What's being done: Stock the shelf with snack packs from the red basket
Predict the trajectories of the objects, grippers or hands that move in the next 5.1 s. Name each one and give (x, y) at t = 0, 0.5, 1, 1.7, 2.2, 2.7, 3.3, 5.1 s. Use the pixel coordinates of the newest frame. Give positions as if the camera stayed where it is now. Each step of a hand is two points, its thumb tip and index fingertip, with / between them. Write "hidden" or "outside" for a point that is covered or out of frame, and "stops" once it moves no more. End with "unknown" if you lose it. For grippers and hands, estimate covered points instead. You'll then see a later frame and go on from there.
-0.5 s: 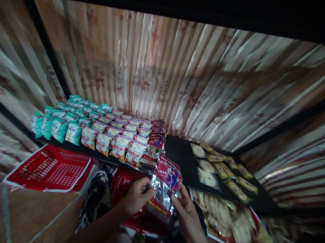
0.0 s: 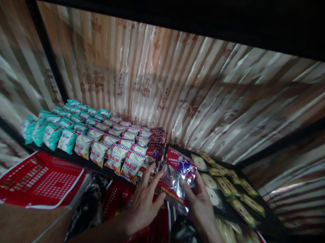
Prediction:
red and silver foil snack pack: (177, 175) (161, 148) (158, 146) (164, 126) (159, 133) (158, 133) (160, 135) (157, 135)
left hand: (160, 193)/(161, 172) (159, 178)/(160, 161) (159, 170)/(159, 158) (161, 136)/(160, 129) (159, 138)/(159, 139) (158, 137)/(159, 138) (157, 136)/(159, 138) (133, 209)/(135, 214)
right hand: (183, 179)/(189, 166) (162, 145)/(167, 136) (161, 142)/(160, 137) unknown

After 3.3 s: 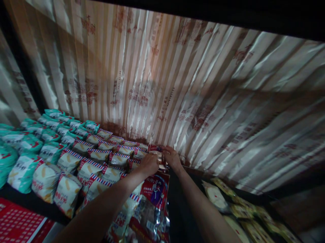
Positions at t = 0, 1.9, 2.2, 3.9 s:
red and silver foil snack pack: hidden outside outside (168, 151)
left hand: (155, 160)/(158, 162) outside outside (143, 241)/(154, 230)
right hand: (164, 151)/(161, 149) outside outside (168, 157)/(167, 156)

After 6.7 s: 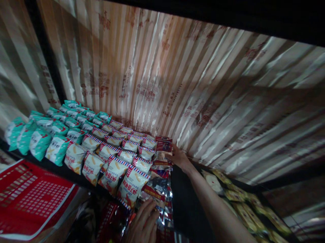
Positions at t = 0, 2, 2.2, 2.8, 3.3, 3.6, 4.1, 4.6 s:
red and silver foil snack pack: hidden hidden outside outside outside outside (174, 208) (168, 191)

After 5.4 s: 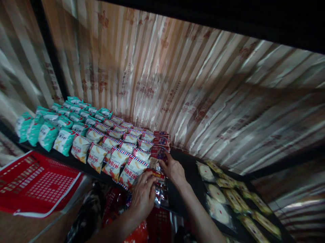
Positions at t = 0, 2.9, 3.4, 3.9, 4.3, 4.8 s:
red and silver foil snack pack: hidden (141, 235) outside (186, 222) (177, 186) (160, 169)
left hand: (150, 187)/(157, 180) (140, 231)/(137, 236) outside (165, 237)/(166, 229) (159, 205)/(157, 184) (153, 192)/(154, 180)
right hand: (161, 160)/(165, 153) (146, 237)/(149, 242) unknown

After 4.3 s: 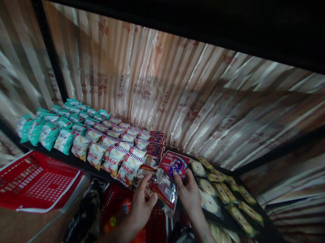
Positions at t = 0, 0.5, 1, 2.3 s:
red and silver foil snack pack: (169, 177) (155, 163) (153, 163) (150, 164)
left hand: (153, 194)/(152, 176) (148, 183)/(149, 173) (145, 182)/(147, 173) (141, 182)/(144, 174)
right hand: (175, 171)/(176, 167) (160, 155)/(164, 146) (157, 156)/(161, 144) (151, 155)/(153, 150)

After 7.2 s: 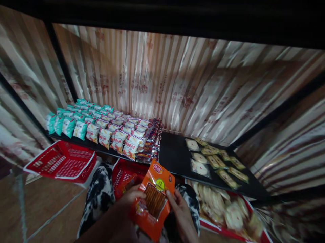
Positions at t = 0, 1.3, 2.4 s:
orange snack stick pack: (154, 199) (179, 145) (172, 135)
left hand: (147, 196)/(149, 191) (176, 159)/(172, 148) (174, 143)/(171, 141)
right hand: (169, 190)/(165, 185) (184, 147)/(185, 144) (176, 140)/(176, 138)

